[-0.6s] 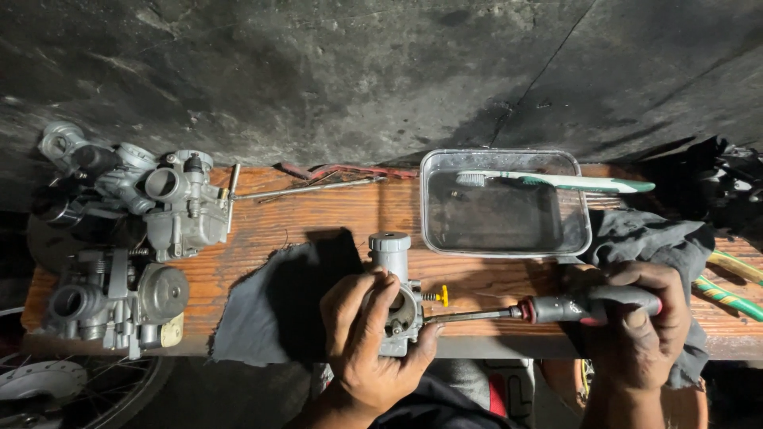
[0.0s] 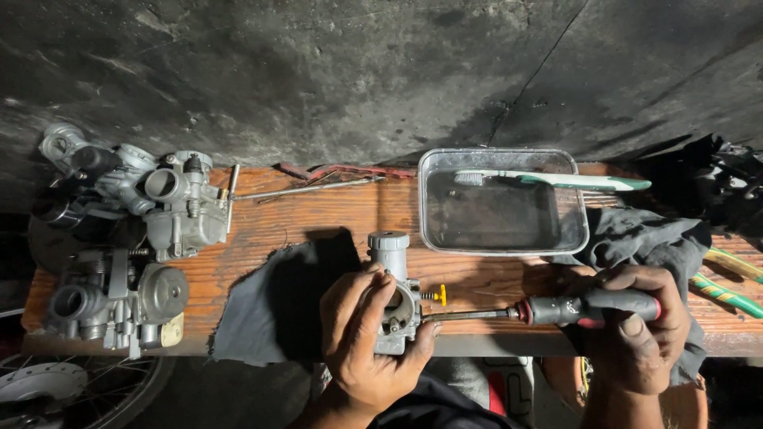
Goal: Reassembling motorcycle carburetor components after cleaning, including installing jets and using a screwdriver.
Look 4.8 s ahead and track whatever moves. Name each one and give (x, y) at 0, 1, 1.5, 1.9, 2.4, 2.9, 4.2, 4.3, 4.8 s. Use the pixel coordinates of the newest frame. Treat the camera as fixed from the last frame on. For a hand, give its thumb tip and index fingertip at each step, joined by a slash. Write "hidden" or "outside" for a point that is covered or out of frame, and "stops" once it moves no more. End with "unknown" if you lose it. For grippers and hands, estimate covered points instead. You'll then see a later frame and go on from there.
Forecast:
right hand: (628, 319)/(613, 290) (630, 318)/(614, 292) (631, 318)/(614, 295) (634, 321)/(617, 295) (633, 322)/(618, 295) (632, 322)/(619, 296) (626, 306)/(603, 287) (629, 303)/(599, 289) (630, 312)/(608, 275)

